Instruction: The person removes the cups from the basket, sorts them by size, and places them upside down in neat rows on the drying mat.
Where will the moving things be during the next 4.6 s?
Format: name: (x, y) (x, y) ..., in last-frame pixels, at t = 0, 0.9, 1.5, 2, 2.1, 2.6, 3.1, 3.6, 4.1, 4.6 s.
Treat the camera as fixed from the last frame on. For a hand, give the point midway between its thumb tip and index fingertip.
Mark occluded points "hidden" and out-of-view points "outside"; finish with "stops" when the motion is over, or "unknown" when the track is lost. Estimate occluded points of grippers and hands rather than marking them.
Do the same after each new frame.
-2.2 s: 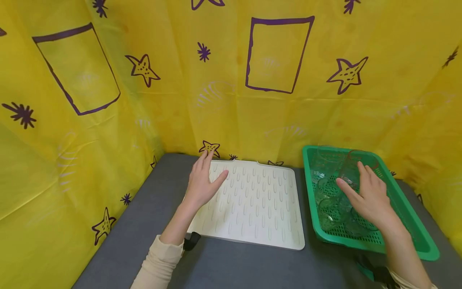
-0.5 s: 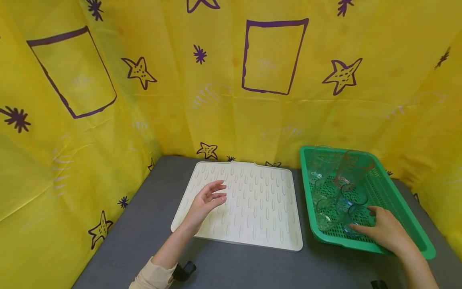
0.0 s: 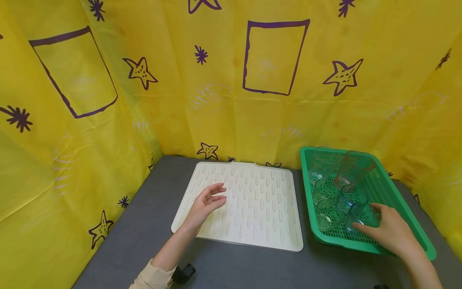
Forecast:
small gray glass: (361, 218) (340, 193) (290, 201) (270, 209) (268, 211) (262, 216) (255, 208) (257, 212) (258, 221) (255, 214)
left hand: (221, 193) (227, 195) (242, 201) (256, 210) (257, 212) (259, 217) (253, 207) (253, 210) (252, 218) (246, 212)
right hand: (363, 215) (340, 189) (287, 198) (264, 207) (262, 209) (255, 214) (260, 214) (258, 218) (258, 225) (260, 214)

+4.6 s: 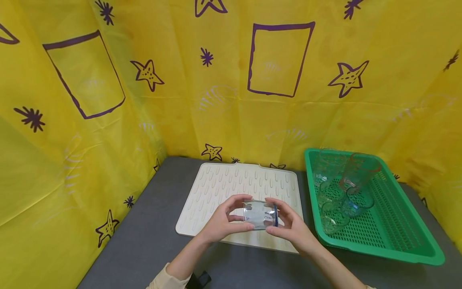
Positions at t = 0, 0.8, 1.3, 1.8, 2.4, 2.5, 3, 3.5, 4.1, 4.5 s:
small gray glass: (260, 215) (246, 196) (228, 181) (219, 173) stops
left hand: (250, 212) (217, 190) (189, 188) (186, 191) (188, 194) (189, 195) (191, 195) (191, 197) stops
right hand: (264, 215) (249, 191) (226, 177) (216, 167) (213, 165) (213, 165) (220, 165) (242, 175) (289, 182) (325, 191)

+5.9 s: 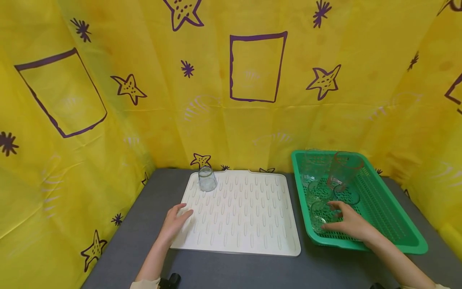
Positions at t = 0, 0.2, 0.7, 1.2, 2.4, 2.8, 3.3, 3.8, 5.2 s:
small yellow-green glass: (323, 218) (324, 217) (323, 213) (324, 202) (268, 215) (263, 218) (260, 221) (258, 214) (260, 225)
left hand: (184, 210) (185, 209) (197, 205) (216, 205) (255, 216) (258, 220) (258, 223) (252, 213) (250, 223)
right hand: (325, 215) (325, 216) (328, 211) (326, 200) (266, 214) (260, 219) (258, 221) (262, 219) (260, 228)

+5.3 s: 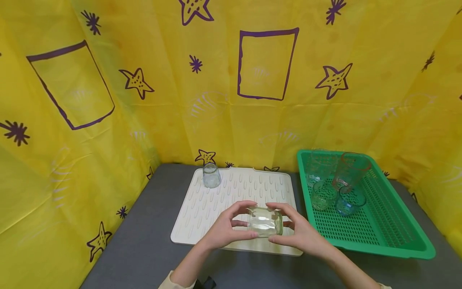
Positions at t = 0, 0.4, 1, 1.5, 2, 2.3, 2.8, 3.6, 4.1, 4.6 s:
small yellow-green glass: (265, 222) (260, 216) (253, 204) (242, 187) (239, 179) (236, 177) stops
left hand: (255, 220) (249, 214) (215, 200) (177, 199) (178, 204) (179, 206) (181, 207) stops
right hand: (266, 223) (266, 216) (259, 203) (244, 185) (239, 175) (236, 174) (232, 172) (236, 173) (254, 167) (293, 171)

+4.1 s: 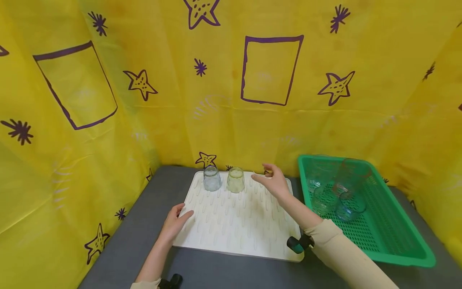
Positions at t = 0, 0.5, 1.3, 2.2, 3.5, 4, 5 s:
small blue glass: (350, 206) (350, 206) (350, 206) (349, 206) (360, 198) (347, 195) (288, 206)
left hand: (184, 209) (184, 210) (185, 211) (185, 211) (190, 207) (205, 203) (246, 210)
right hand: (256, 171) (295, 175) (350, 191) (353, 202) (363, 192) (351, 188) (288, 200)

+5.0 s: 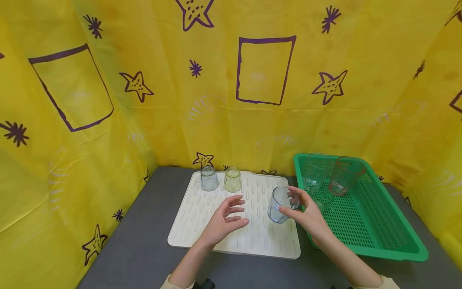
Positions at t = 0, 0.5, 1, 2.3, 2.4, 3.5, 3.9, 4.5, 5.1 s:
small blue glass: (283, 204) (266, 213) (260, 217) (261, 218) (262, 219) (262, 222) (260, 219) (258, 218) (256, 197)
left hand: (242, 209) (254, 217) (258, 220) (253, 217) (253, 218) (249, 220) (246, 217) (243, 215) (202, 201)
right hand: (283, 198) (263, 209) (256, 215) (259, 223) (260, 224) (265, 219) (264, 218) (261, 216) (261, 197)

